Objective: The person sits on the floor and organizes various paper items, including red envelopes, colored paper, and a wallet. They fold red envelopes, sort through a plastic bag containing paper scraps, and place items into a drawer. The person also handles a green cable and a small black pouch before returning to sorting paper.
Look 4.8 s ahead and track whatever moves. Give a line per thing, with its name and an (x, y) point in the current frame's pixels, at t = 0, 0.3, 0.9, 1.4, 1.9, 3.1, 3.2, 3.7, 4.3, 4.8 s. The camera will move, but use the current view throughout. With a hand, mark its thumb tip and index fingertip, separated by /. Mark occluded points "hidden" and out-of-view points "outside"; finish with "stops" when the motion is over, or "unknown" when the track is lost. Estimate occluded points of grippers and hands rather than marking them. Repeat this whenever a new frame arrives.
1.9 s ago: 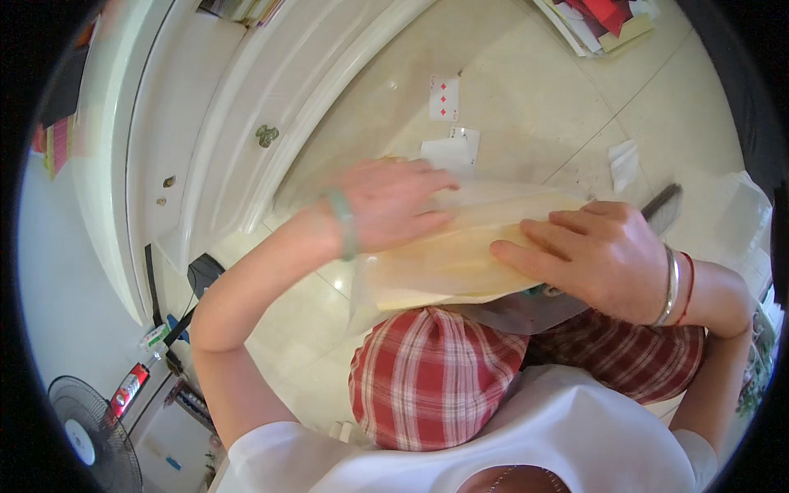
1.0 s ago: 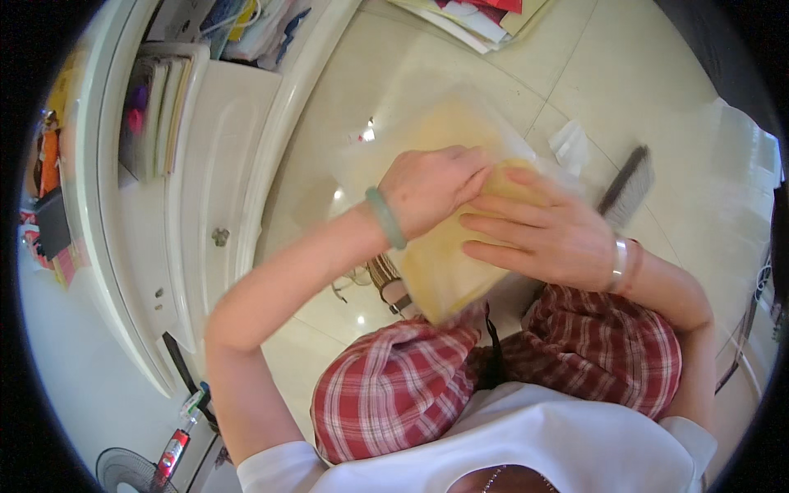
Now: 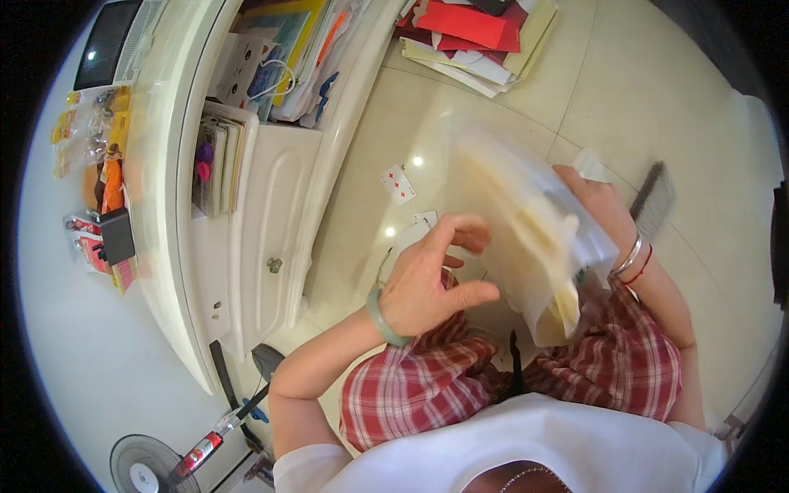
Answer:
translucent plastic bag of yellow paper scraps: (533, 228) (528, 232) (507, 187) (349, 165) (326, 217) (296, 238) (296, 238) (302, 221) (351, 183) (360, 179)
white tissue: (589, 165) (589, 165) (589, 165) (589, 165) (579, 199) (453, 212) (439, 212) (420, 200) (385, 212) (394, 198)
white paper slip: (411, 238) (411, 238) (411, 238) (411, 238) (411, 238) (451, 237) (436, 229) (418, 217) hidden hidden
red diamonds playing card: (397, 184) (397, 184) (397, 184) (397, 184) (397, 184) (397, 184) (397, 184) (389, 192) (374, 206) (383, 198)
black spades playing card: (427, 221) (427, 221) (427, 221) (427, 221) (427, 221) hidden hidden hidden (388, 198) (399, 185)
left hand: (498, 289)/(485, 230) (544, 278)/(495, 160) (459, 209)/(472, 175) (330, 172)/(317, 158) (310, 218)/(295, 212) (314, 299)/(305, 290) (341, 305)/(339, 297) (347, 263)/(346, 255) (396, 236)/(402, 223) (392, 228)/(395, 219)
right hand: (554, 207)/(549, 159) (555, 187)/(560, 138) (532, 208)/(532, 148) (588, 176)/(592, 146) (587, 200)/(590, 183) (462, 211)/(454, 188) (449, 200)/(440, 184) (434, 183)/(423, 171) (414, 190)/(411, 189) (416, 196)/(410, 179)

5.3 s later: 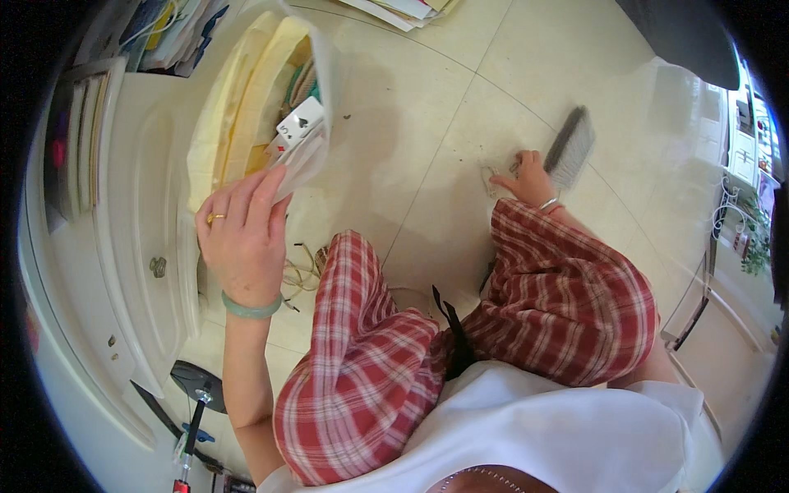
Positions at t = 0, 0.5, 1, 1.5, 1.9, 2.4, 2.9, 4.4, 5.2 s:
gray-bristled hand brush: (570, 148) (570, 148) (570, 148) (570, 148) (619, 92) (543, 60) outside hidden hidden
rubber band: (488, 180) (493, 160) (256, 149) hidden hidden hidden hidden hidden hidden
left hand: (277, 198)/(276, 167) (273, 203)/(272, 164) (278, 211)/(278, 176) (299, 204)/(297, 159) (302, 213)/(305, 166) (219, 220)/(207, 176) (247, 351)/(235, 287) unknown
right hand: (493, 174)/(518, 155) (497, 161)/(499, 152) (299, 117)/(270, 102) (553, 259)/(564, 258) (582, 204)/(580, 202) (563, 184)/(567, 174) (578, 86)/(586, 68) unknown

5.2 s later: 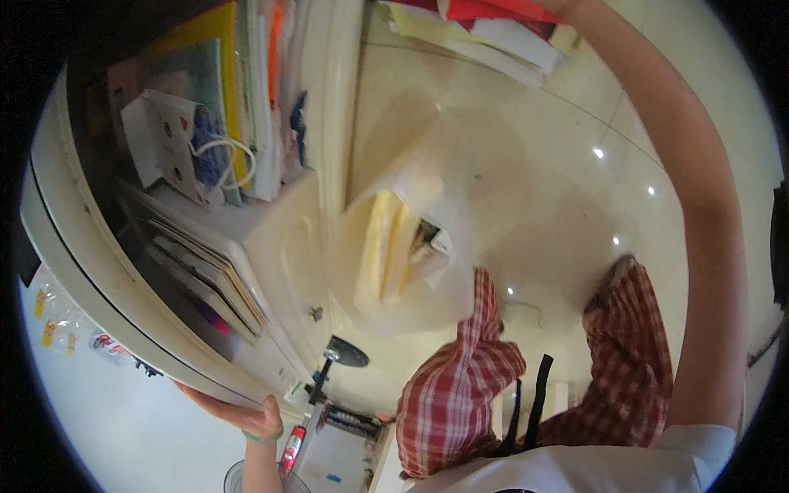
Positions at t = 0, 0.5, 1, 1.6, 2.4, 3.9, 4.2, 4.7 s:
bundle of pale green cords: (431, 291) (431, 291) (431, 291) (431, 291) (514, 426) hidden hidden hidden
thin beige string: hidden (521, 284) (503, 300) (514, 292) (540, 411) hidden hidden hidden
left hand: (269, 399)/(182, 388) (273, 388)/(187, 371) (271, 374)/(194, 369) (425, 282)/(420, 291) (508, 437)/(507, 414) unknown
right hand: outside (544, 212)/(539, 215) (508, 290)/(512, 294) (516, 276)/(523, 273) (543, 445)/(548, 441) unknown

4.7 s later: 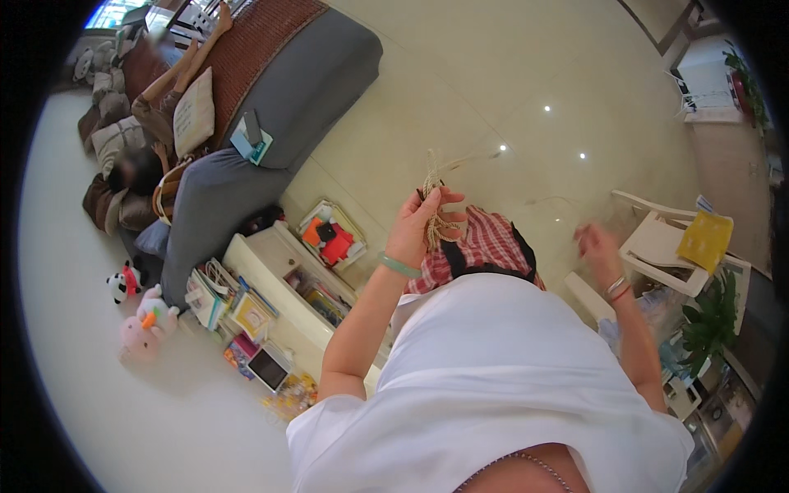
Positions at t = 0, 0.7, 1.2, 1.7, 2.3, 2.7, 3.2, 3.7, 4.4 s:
bundle of pale green cords: (436, 212) (574, 146) (673, 156) (684, 101) (721, 113) (750, 144) (755, 144) hidden hidden
left hand: (437, 191)/(449, 192) (578, 150)/(582, 157) (670, 164)/(670, 167) (665, 97)/(663, 103) (715, 112)/(711, 118) (750, 145)/(747, 148) (755, 141)/(753, 146) unknown
right hand: (584, 236)/(577, 237) (567, 303)/(565, 318) (687, 152)/(671, 148) (729, 140)/(722, 132) (746, 172)/(741, 167) (758, 161)/(755, 158) (763, 150)/(759, 148) unknown

